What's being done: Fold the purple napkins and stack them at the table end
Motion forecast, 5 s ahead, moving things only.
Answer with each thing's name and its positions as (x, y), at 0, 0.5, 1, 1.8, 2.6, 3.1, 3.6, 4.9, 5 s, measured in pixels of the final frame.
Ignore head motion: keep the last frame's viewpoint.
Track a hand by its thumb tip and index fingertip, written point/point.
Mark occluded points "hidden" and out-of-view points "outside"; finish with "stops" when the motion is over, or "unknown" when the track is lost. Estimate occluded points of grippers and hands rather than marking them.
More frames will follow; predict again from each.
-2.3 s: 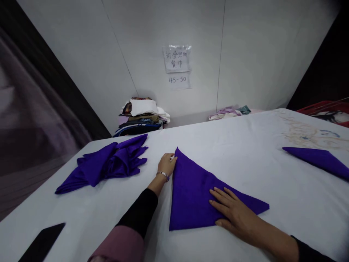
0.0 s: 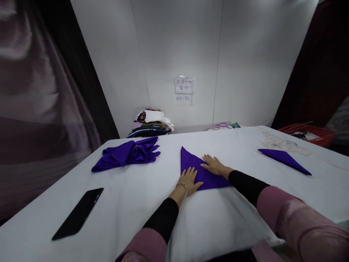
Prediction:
right hand: (201, 165)/(202, 158) (179, 157)/(179, 152) (179, 150)/(181, 147) (241, 185)/(236, 172) (246, 190)/(242, 177) (184, 169)/(182, 160) (178, 155)/(178, 150) (204, 178)/(200, 167) (215, 172)/(212, 163)

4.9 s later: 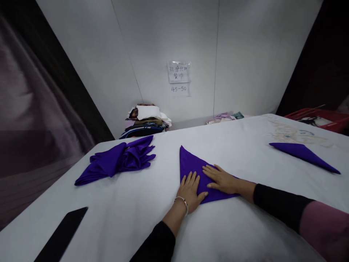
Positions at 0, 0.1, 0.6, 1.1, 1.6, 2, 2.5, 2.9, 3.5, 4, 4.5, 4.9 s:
purple cloth napkin: (201, 180) (203, 178) (205, 175) (204, 174) (206, 178) (201, 180) (201, 187) (201, 184) (204, 179) (206, 180) stops
right hand: (209, 185)/(202, 171) (221, 175)/(216, 164) (219, 215)/(211, 188) (260, 196)/(257, 178) (259, 192)/(253, 176) (191, 179)/(187, 166) (176, 154)/(175, 151) (180, 141)/(184, 139) (243, 195)/(237, 177) (220, 208)/(211, 184) (247, 190)/(243, 173) (248, 188)/(243, 174)

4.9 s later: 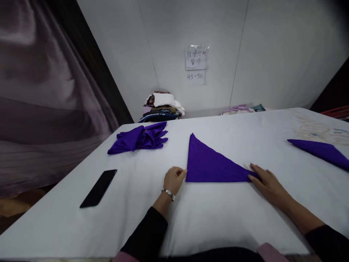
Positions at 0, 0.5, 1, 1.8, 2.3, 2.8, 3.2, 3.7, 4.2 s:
purple cloth napkin: (211, 164) (210, 166) (208, 166) (205, 168) (205, 170) (204, 169) (204, 169) (205, 168) (205, 164)
left hand: (186, 169)/(184, 175) (188, 173)/(188, 179) (189, 174)/(188, 180) (187, 172)/(189, 179) (187, 173)/(188, 180) (187, 174)/(189, 180) (188, 176)/(188, 181) (188, 174)/(188, 180) (188, 175)/(187, 176)
right hand: (250, 177)/(248, 165) (247, 179)/(246, 164) (242, 173)/(241, 157) (191, 137)/(193, 139) (193, 137)/(194, 139) (182, 146)/(183, 139) (182, 142)/(183, 137) (187, 146)/(187, 138) (191, 171)/(189, 156)

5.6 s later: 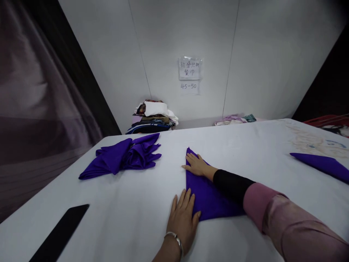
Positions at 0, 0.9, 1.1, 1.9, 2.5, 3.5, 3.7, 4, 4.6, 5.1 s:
purple cloth napkin: (208, 193) (210, 193) (212, 188) (211, 189) (215, 192) (223, 216) (219, 207) (213, 198) (211, 195) (211, 196)
left hand: (197, 212)/(196, 195) (198, 211)/(197, 194) (198, 210)/(196, 193) (183, 212)/(182, 201) (192, 219)/(198, 211) (192, 255)/(200, 239) (194, 253)/(197, 230) (192, 245)/(192, 221) (188, 238)/(187, 217) (191, 238)/(192, 218)
right hand: (183, 166)/(185, 157) (186, 171)/(186, 159) (212, 203)/(206, 183) (273, 223)/(256, 206) (273, 206)/(257, 199) (289, 201)/(273, 196) (253, 174)/(248, 171) (214, 161)/(213, 160) (202, 162)/(204, 163) (200, 161)/(201, 158)

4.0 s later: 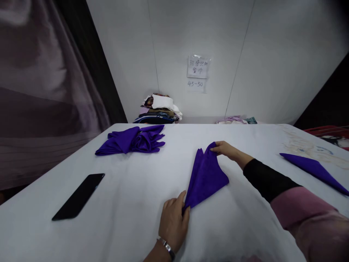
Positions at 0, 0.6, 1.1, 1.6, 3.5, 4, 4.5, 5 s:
purple cloth napkin: (206, 178) (204, 178) (204, 179) (204, 179) (198, 170) (204, 166) (203, 168) (201, 168)
left hand: (184, 208)/(186, 192) (182, 203)/(183, 190) (184, 204)/(186, 191) (185, 205)/(187, 197) (195, 174)/(197, 163) unknown
right hand: (210, 150)/(209, 150) (200, 153)/(201, 153) (198, 151)/(199, 150) (199, 153)/(199, 151) (210, 175)/(207, 167) (208, 184)/(207, 165) (232, 186)/(231, 165) (206, 188)/(202, 164)

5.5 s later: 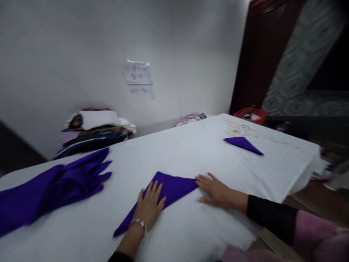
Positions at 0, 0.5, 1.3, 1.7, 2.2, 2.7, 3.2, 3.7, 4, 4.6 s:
left hand: (163, 198)/(162, 185) (161, 202)/(163, 184) (111, 247)/(111, 235) (114, 239)/(118, 235) (111, 239)/(120, 234) (111, 237)/(115, 241) (131, 216)/(133, 203) (159, 210)/(154, 192) (160, 209)/(155, 192) (160, 209)/(160, 195)
right hand: (199, 202)/(193, 182) (154, 205)/(153, 184) unknown

